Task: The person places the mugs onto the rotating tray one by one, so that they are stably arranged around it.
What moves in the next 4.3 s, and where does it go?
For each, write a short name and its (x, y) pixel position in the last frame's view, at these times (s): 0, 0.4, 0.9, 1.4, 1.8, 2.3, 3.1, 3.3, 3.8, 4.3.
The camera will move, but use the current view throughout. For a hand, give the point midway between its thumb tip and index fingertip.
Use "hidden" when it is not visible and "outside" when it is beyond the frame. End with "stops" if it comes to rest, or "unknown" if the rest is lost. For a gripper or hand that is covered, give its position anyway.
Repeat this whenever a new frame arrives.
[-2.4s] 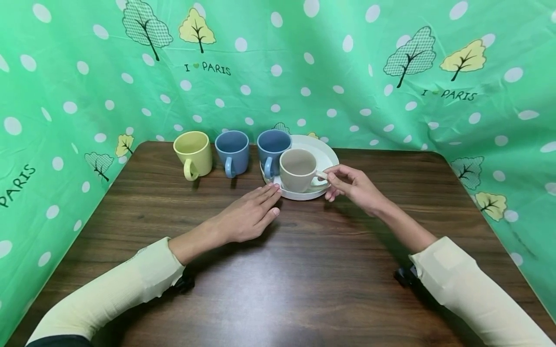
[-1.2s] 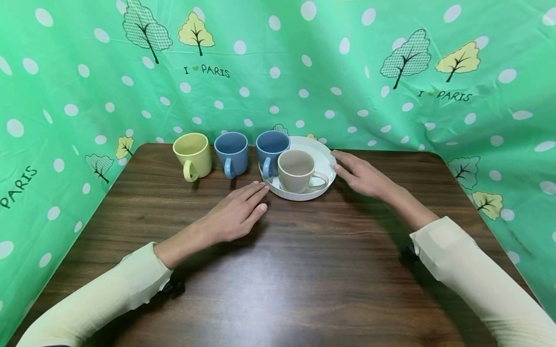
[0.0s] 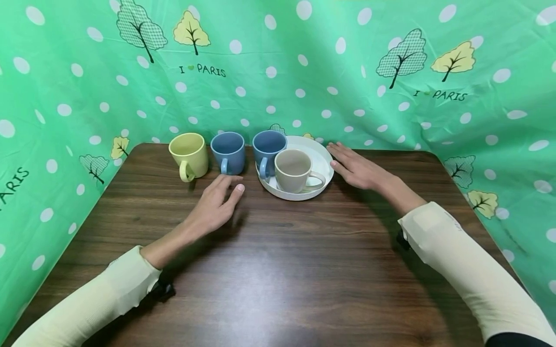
beige mug: (293, 171) (293, 171) (293, 171) (290, 169) (288, 169) (286, 168) (283, 167) (282, 166) (279, 165) (276, 163)
blue mug: (269, 151) (269, 151) (269, 151) (270, 149) (270, 147) (270, 144) (271, 141) (271, 140) (272, 139) (276, 137)
left hand: (250, 182) (238, 177) (230, 172) (232, 169) (235, 167) stops

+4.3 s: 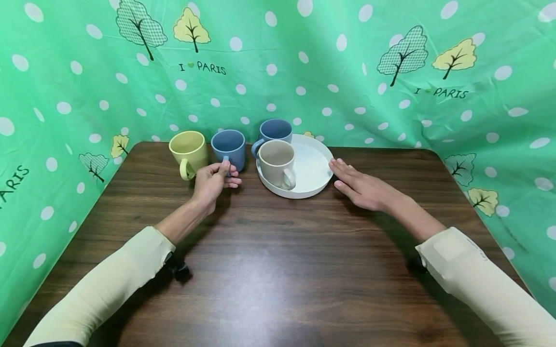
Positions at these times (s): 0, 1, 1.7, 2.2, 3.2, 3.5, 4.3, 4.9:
beige mug: (277, 161) (273, 156) (271, 153) (270, 150) (272, 143) (273, 143) (276, 140) (277, 139)
blue mug: (276, 135) (282, 132) (286, 133) (291, 134) (300, 135) (301, 135) (306, 136) (309, 138)
right hand: (342, 174) (341, 184) (337, 191) (332, 194) (323, 198) (322, 199) (314, 203) (306, 203)

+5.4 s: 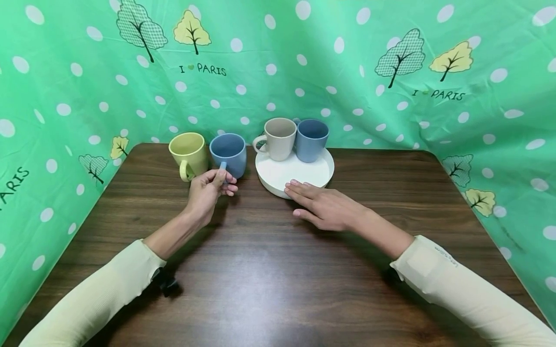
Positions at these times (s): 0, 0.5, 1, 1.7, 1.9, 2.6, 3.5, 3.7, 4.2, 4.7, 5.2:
blue mug: (228, 155) (236, 155) (246, 154) (260, 152) (263, 151) (273, 153) (275, 157) (275, 157) (273, 157) stops
left hand: (236, 173) (241, 174) (249, 174) (263, 172) (267, 171) (280, 173) (289, 176) stops
right hand: (299, 202) (302, 202) (319, 195) (338, 187) stops

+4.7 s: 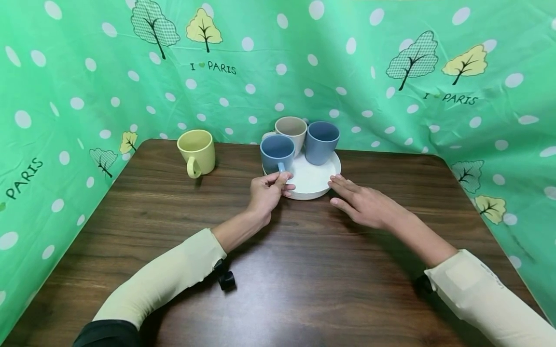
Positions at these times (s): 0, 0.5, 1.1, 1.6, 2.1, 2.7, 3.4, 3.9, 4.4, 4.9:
left hand: (299, 174) (298, 174) (295, 175) (288, 176) (278, 176) (265, 177) (246, 178) (237, 180) (229, 179) (217, 174)

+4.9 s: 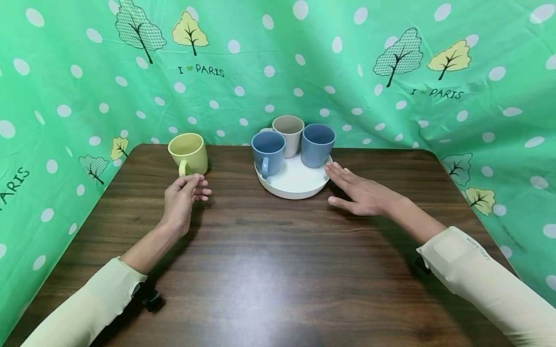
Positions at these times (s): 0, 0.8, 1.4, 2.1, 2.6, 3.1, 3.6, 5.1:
left hand: (208, 176) (187, 172) (185, 169) (197, 169) (198, 168) (197, 168) (197, 169) (204, 172)

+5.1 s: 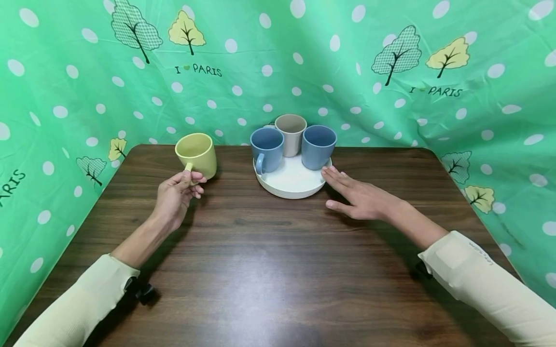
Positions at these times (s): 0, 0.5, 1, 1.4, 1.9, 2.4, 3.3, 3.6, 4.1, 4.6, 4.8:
yellow mug: (196, 156) (202, 157) (208, 159) (214, 162) (226, 170) (238, 178) (259, 177) (263, 175) (270, 170) (278, 168) (279, 168)
left hand: (202, 172) (207, 174) (212, 178) (217, 182) (225, 193) (233, 202) (252, 201) (257, 199) (265, 193) (273, 191) (276, 191)

